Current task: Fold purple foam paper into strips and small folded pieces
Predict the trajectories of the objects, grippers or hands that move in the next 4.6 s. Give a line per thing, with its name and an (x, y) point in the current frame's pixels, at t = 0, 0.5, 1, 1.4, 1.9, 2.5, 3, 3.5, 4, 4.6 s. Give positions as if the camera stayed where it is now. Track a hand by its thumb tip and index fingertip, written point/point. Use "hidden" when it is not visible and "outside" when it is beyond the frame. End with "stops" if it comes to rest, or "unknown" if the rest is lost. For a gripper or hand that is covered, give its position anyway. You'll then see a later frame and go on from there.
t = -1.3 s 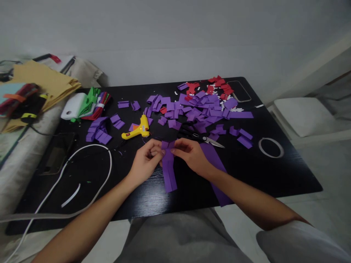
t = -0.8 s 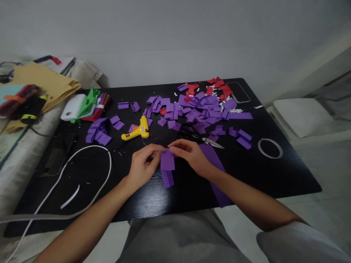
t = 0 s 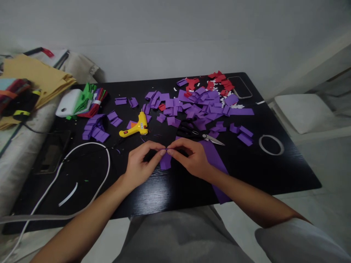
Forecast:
purple foam paper strip: (166, 159) (166, 161) (172, 162) (174, 163) (175, 163) (175, 161) (171, 167) stops
left hand: (164, 151)/(164, 150) (163, 149)/(163, 152) (159, 144)/(159, 148) (162, 145)/(161, 147) (167, 149)/(165, 152) (163, 150)/(163, 154) (163, 151)/(163, 155) (160, 146)/(161, 148) (164, 150)/(162, 153) (165, 152)/(163, 155)

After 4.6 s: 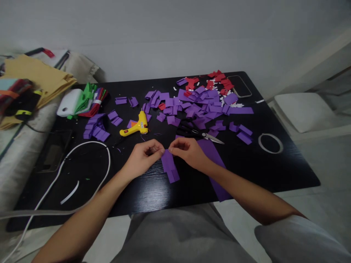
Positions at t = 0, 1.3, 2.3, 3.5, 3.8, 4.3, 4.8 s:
purple foam paper strip: (170, 165) (170, 166) (170, 156) (167, 145) (166, 146) (165, 146) (167, 149)
left hand: (165, 151)/(163, 154) (164, 151)/(162, 153) (157, 142)/(149, 152) (164, 148)/(161, 145) (165, 149)/(161, 138) (163, 146)/(162, 139) (160, 145)/(162, 139)
right hand: (169, 150)/(170, 151) (167, 149)/(168, 151) (171, 139)/(172, 142) (174, 135)/(172, 138) (170, 140)/(169, 139) (167, 147)/(167, 142) (171, 140)/(171, 139)

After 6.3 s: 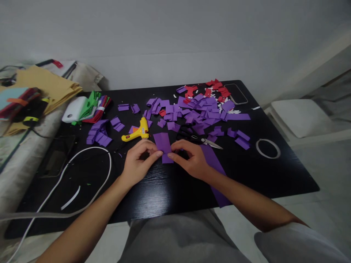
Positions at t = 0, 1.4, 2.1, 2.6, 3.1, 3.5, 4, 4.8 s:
purple foam paper strip: (165, 148) (167, 164) (162, 162) (168, 157) (168, 166) (162, 165) (167, 170) (163, 160)
left hand: (161, 152)/(158, 153) (160, 155)/(165, 156) (162, 148)/(162, 154) (165, 156)/(164, 151) (164, 155)/(165, 154) (160, 153)/(159, 155) (165, 157)/(165, 159) (162, 152)/(162, 154)

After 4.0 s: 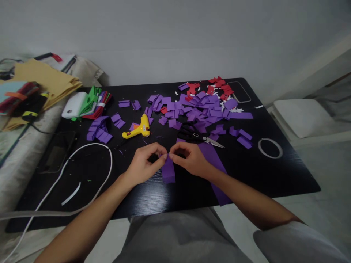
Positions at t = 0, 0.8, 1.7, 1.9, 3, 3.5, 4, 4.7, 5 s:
purple foam paper strip: (168, 168) (165, 158) (167, 158) (166, 160) stops
left hand: (166, 154)/(166, 157) (164, 149)/(164, 151) (165, 151)/(165, 150) (162, 150)/(163, 149) (166, 152)/(165, 154) (163, 147)/(161, 151) (166, 148)/(164, 154) stops
right hand: (169, 156)/(170, 156) (170, 149)/(171, 148) (169, 152)/(171, 150) (171, 150)/(169, 148) (169, 152)/(171, 153) (165, 157)/(166, 157) (164, 160)/(166, 158) (165, 157)/(168, 157) (167, 154)/(169, 155)

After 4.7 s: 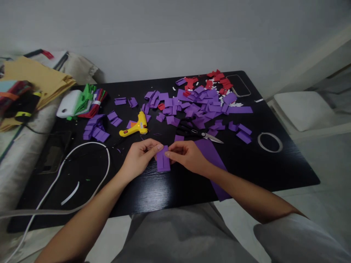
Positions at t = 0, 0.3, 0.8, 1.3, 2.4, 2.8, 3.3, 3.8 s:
purple foam paper strip: (162, 159) (164, 160) (169, 162) (165, 160) (165, 153) (168, 157) (166, 149) (164, 152)
left hand: (164, 146)/(164, 150) (165, 147)/(165, 152) (166, 150)/(164, 154) (164, 147)/(161, 152) (160, 145)/(154, 143) (156, 152)/(162, 152) (164, 152)/(165, 151) (163, 150)/(162, 147)
right hand: (163, 155)/(166, 155) (165, 152)/(167, 153) (168, 150)/(169, 151) (167, 147)/(169, 147) (165, 153)/(167, 148) (170, 148)/(168, 146) (169, 149)/(169, 139) (169, 149)/(166, 146)

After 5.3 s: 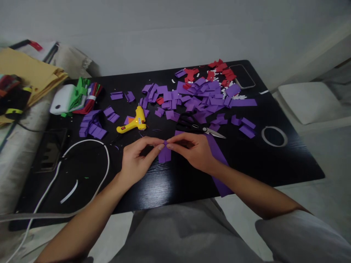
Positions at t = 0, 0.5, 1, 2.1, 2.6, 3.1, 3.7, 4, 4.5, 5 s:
purple foam paper strip: (165, 152) (165, 153) (165, 152) (165, 150) (165, 151) (165, 152) (165, 150) (167, 152) (163, 150) (166, 141)
left hand: (162, 145)/(163, 143) (162, 146)/(163, 143) (162, 144)/(162, 142) (164, 147)/(163, 148) (164, 147)/(163, 150) (164, 147)/(162, 150) (163, 147)/(161, 149) (164, 147)/(161, 150) (162, 141)/(159, 149) (163, 146)/(159, 141)
right hand: (167, 146)/(166, 142) (166, 146)/(167, 145) (166, 146)/(167, 145) (167, 146)/(167, 145) (166, 149)/(167, 149) (166, 149)/(168, 149) (166, 147)/(168, 147) (167, 143)/(169, 146) (170, 150)/(163, 142) (167, 139)/(172, 135)

